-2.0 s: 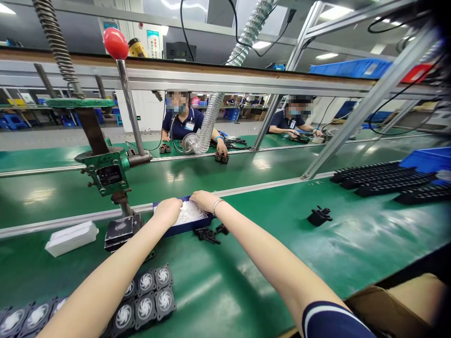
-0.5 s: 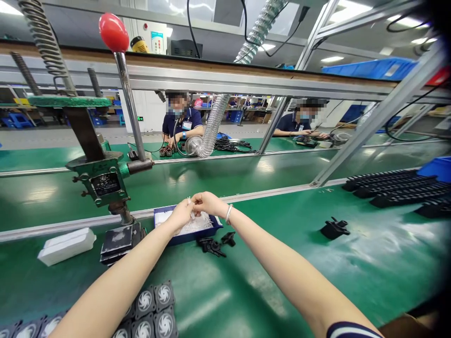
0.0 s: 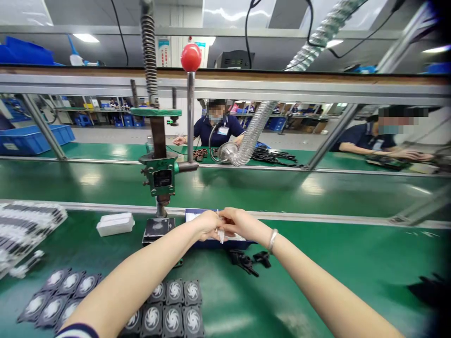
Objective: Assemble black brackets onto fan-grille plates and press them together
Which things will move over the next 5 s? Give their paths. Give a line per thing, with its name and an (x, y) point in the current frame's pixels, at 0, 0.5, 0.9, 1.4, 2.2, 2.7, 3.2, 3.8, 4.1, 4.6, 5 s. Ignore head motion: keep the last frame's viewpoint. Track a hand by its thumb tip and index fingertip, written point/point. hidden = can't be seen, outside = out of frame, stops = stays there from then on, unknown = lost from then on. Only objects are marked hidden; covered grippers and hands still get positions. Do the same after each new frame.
bunch of white plastic pins: (220, 228) (209, 241) (171, 266) (114, 277) (73, 300) (51, 313) (58, 306) (16, 334) outside outside (27, 329)
left hand: (233, 221)/(235, 224) (224, 230)/(217, 230) (180, 248)/(176, 249) (129, 255)/(126, 260) (88, 285)/(93, 291) (64, 296)/(72, 300) (69, 294)/(84, 296) (29, 314)/(49, 313) (16, 332)/(37, 330) (15, 326)/(39, 328) (37, 316)/(54, 330)
right hand: (221, 227)/(222, 228) (209, 235)/(202, 214) (166, 285)/(162, 243) (100, 324)/(105, 254) outside/(61, 290) outside/(45, 291) (62, 299)/(71, 292) (45, 261)/(52, 265) (46, 270)/(44, 273) (31, 269)/(51, 253) (21, 318)/(49, 317)

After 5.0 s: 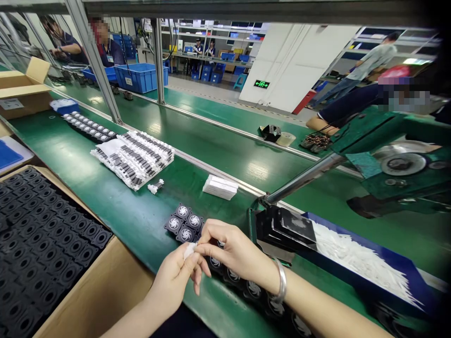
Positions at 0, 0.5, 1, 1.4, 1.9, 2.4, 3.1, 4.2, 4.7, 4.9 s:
bunch of white plastic pins: (190, 251) (189, 252) (195, 253) (192, 250) (201, 258) (220, 268) (221, 269) (236, 279) (239, 283) (239, 284)
white plastic pin: hidden hidden (201, 249) (217, 224) hidden hidden hidden hidden hidden hidden
left hand: (203, 250)/(206, 264) (200, 251)/(204, 258) (209, 253)/(213, 265) (205, 252)/(208, 254) (214, 260)/(219, 271) (234, 269)/(238, 285) (237, 274)/(241, 286) (253, 284)/(254, 292) (254, 289)/(255, 294) (254, 289)/(257, 299)
right hand: (196, 246)/(207, 254) (197, 213)/(196, 216) (203, 252)/(207, 253) (223, 219)/(221, 222) (212, 228)/(217, 223) (230, 264)/(240, 275) (233, 236)/(230, 237) (263, 249)/(257, 251) (255, 248)/(252, 250) (253, 252)/(250, 253)

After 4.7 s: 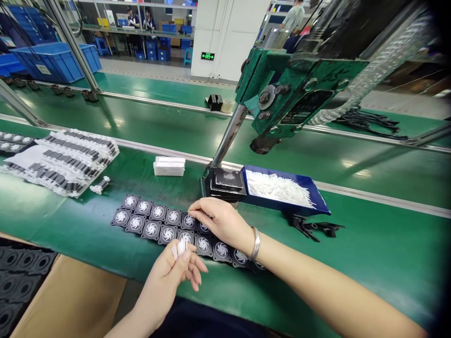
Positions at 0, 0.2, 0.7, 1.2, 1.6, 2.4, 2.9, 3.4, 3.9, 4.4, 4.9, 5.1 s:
bunch of white plastic pins: (180, 248) (181, 249) (191, 253) (193, 252) (194, 253) (218, 262) (209, 251) (216, 255) (227, 253) (233, 258) (239, 265) (238, 265)
white plastic pin: hidden hidden (197, 248) (211, 220) (209, 217) hidden hidden hidden hidden hidden hidden hidden
white plastic pin: hidden hidden hidden hidden hidden hidden hidden hidden (261, 232) (247, 233) hidden hidden
white plastic pin: hidden hidden hidden hidden hidden hidden hidden hidden hidden hidden (246, 262) (271, 264)
left hand: (190, 247)/(197, 251) (190, 248)/(199, 254) (203, 252)/(212, 261) (205, 253)/(211, 253) (207, 251)/(216, 262) (231, 262)/(238, 277) (223, 252)/(227, 266) (231, 254)/(236, 274) (244, 256)/(247, 265) (250, 262)/(250, 271) (252, 270)/(254, 292) (249, 267)/(255, 281)
right hand: (191, 213)/(191, 215) (190, 216)/(191, 218) (199, 252)/(204, 253) (217, 216)/(213, 218) (212, 217)/(210, 219) (232, 260)/(237, 268) (239, 225)/(233, 224) (237, 231)/(237, 214) (267, 229)/(260, 230) (251, 233)/(250, 235) (255, 270)/(253, 270) (280, 255)/(278, 263)

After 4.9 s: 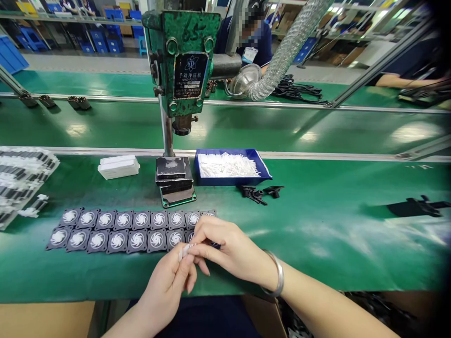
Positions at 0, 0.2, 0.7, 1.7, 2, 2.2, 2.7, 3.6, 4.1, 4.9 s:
bunch of white plastic pins: (185, 252) (184, 251) (192, 253) (170, 258) (96, 266) (64, 278) (56, 280) (61, 280) (56, 277) (67, 277)
white plastic pin: (188, 247) (203, 243) (213, 214) hidden hidden hidden hidden hidden hidden hidden
white plastic pin: hidden hidden hidden (172, 254) (94, 256) (46, 247) (31, 242) hidden hidden hidden
left hand: (194, 253)/(201, 272) (190, 251)/(202, 261) (204, 254)/(209, 269) (175, 260)/(188, 278) (98, 262)/(125, 263) (68, 270)/(95, 267) (59, 273)/(87, 272) (62, 274)/(91, 275) (56, 272)/(86, 264) (70, 271)/(98, 276)
right hand: (190, 253)/(191, 254) (209, 232)/(209, 240) (219, 213)/(213, 211) (171, 256)/(176, 266) (97, 242)/(108, 249) (50, 235)/(47, 238) (32, 238)/(31, 242) (42, 279)/(63, 276) (55, 237)/(55, 242) (47, 274)/(68, 274)

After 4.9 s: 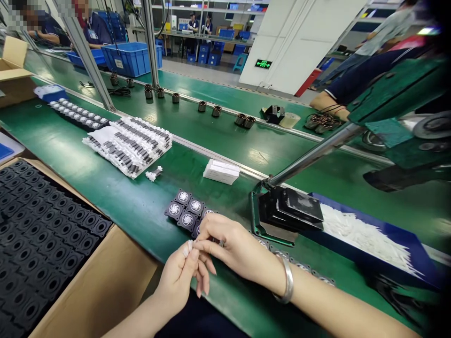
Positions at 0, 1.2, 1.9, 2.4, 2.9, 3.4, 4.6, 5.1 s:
bunch of white plastic pins: (188, 248) (203, 257) (208, 260) (215, 267) (224, 269) (234, 276) (255, 292) (259, 294)
left hand: (198, 246)/(209, 264) (213, 258)/(223, 280) (219, 261)/(227, 270) (226, 269)/(236, 284) (239, 272)/(243, 278) (248, 283)/(251, 288) (270, 297)/(272, 307) (273, 302)/(276, 309)
right hand: (196, 242)/(202, 251) (215, 257)/(216, 262) (234, 238)/(229, 238) (238, 256)/(239, 241) (264, 251)/(255, 247) (264, 255)/(255, 250) (297, 271)/(286, 268) (280, 275)/(282, 272)

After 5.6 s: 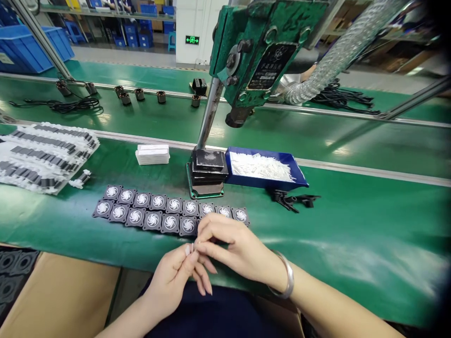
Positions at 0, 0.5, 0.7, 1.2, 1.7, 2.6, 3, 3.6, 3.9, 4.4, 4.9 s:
bunch of white plastic pins: (190, 249) (196, 248) (198, 249) (207, 253) (214, 254) (222, 258) (223, 258) (235, 261) hidden hidden hidden
left hand: (199, 250)/(210, 266) (204, 250)/(214, 255) (206, 251)/(215, 258) (217, 256)/(228, 262) (224, 256)/(232, 264) (230, 262)/(242, 268) (234, 263)/(243, 270) (246, 268)/(250, 294) (246, 265)/(252, 295) (231, 266)/(241, 271) (145, 230)/(136, 190)
right hand: (199, 242)/(201, 249) (211, 225)/(210, 227) (219, 223)/(223, 209) (242, 223)/(236, 225) (230, 231)/(232, 229) (268, 229)/(259, 225) (259, 231)/(254, 229) (247, 265)/(241, 267) (248, 267)/(242, 269) (267, 149)/(269, 151) (234, 256)/(232, 201)

